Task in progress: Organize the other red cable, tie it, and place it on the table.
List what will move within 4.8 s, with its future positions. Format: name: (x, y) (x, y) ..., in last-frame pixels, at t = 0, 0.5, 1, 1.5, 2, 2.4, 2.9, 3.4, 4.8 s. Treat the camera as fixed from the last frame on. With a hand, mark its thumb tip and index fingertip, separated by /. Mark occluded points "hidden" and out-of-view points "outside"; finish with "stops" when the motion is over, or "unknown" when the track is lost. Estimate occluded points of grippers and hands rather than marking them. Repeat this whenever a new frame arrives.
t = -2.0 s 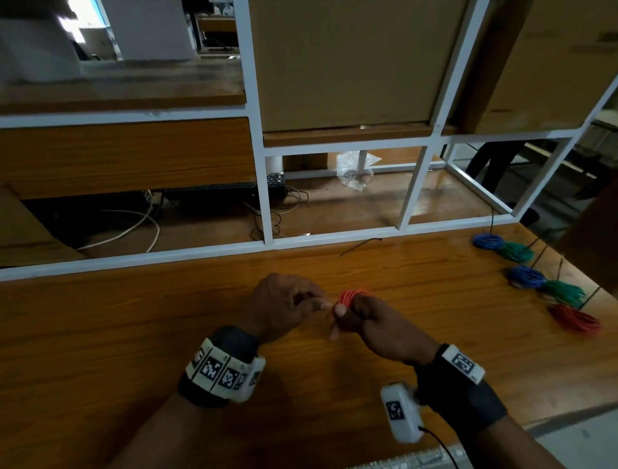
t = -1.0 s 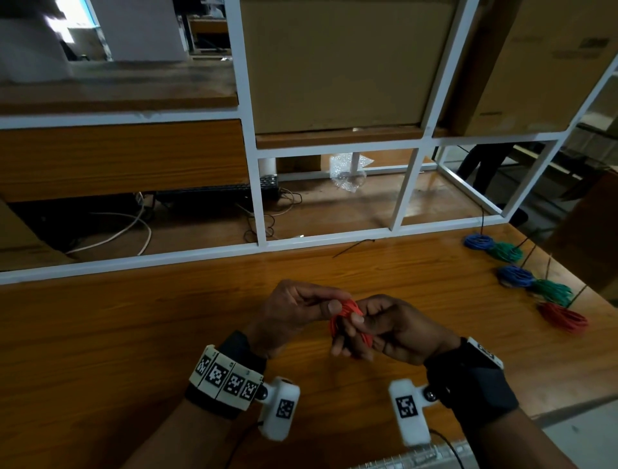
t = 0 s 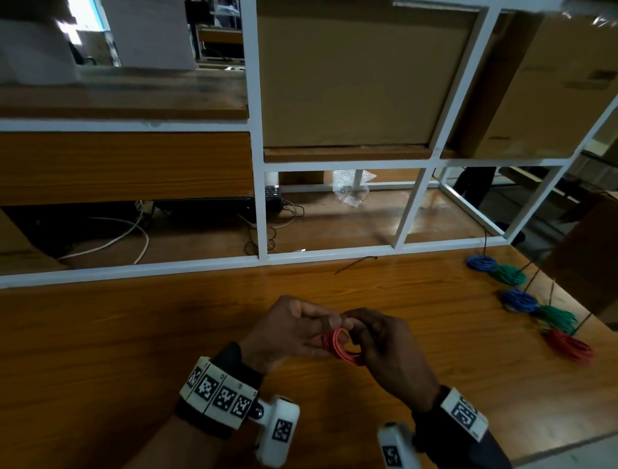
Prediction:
coiled red cable: (343, 345) (323, 343) (328, 295) (326, 275) (324, 273) (306, 294) (291, 287) (264, 286) (264, 292)
black zip tie: (355, 262) (355, 262) (355, 262) (346, 267) (351, 284) (360, 297) (325, 276) (285, 292) (275, 307)
left hand: (342, 318)/(347, 320) (310, 338)/(317, 333) (318, 288)/(323, 290) (309, 282)/(305, 282) (314, 274)/(316, 270) (295, 292)/(297, 288) (281, 286)/(283, 282) (254, 283)/(254, 279) (254, 294)/(255, 285)
right hand: (350, 317)/(340, 327) (333, 328)/(326, 322) (333, 279)/(330, 281) (351, 262)/(348, 265) (351, 283)/(355, 279) (372, 294)/(376, 292) (331, 286)/(324, 286) (297, 299)/(293, 308) (306, 328)/(304, 326)

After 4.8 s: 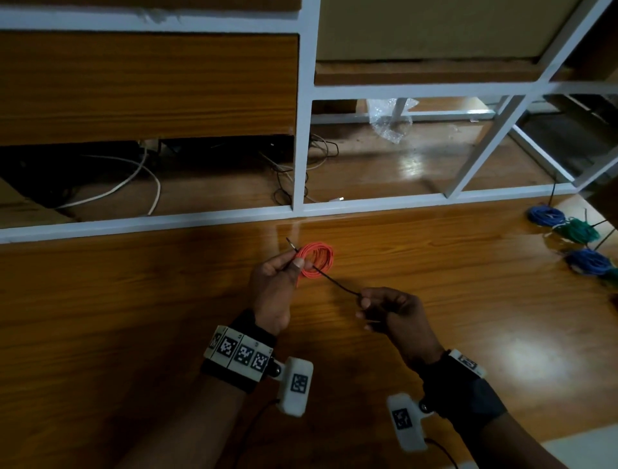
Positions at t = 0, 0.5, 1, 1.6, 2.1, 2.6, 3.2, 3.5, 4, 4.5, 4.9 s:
coiled red cable: (315, 259) (327, 276) (326, 281) (328, 281) (325, 280) (327, 278) (337, 289) (344, 288) (357, 311) (352, 322) (394, 324)
black zip tie: (325, 275) (325, 285) (334, 291) (334, 291) (330, 292) (330, 292) (343, 284) (352, 280) (367, 272) (361, 278) (375, 272)
left hand: (302, 261)/(302, 251) (314, 273)/(315, 261) (323, 276)/(327, 266) (321, 279)/(330, 264) (316, 278)/(325, 263) (313, 284)/(328, 268) (334, 278)/(343, 277) (338, 285)/(344, 263) (358, 299)/(358, 281) (345, 310)/(345, 298) (376, 314)/(381, 304)
right hand: (366, 302)/(362, 299) (359, 292)/(359, 290) (346, 273)/(341, 262) (343, 272)/(337, 264) (343, 275)/(339, 264) (339, 278)/(338, 274) (348, 267)/(347, 272) (353, 262)/(355, 269) (386, 232)/(385, 239) (385, 244)/(382, 248) (408, 315)/(398, 312)

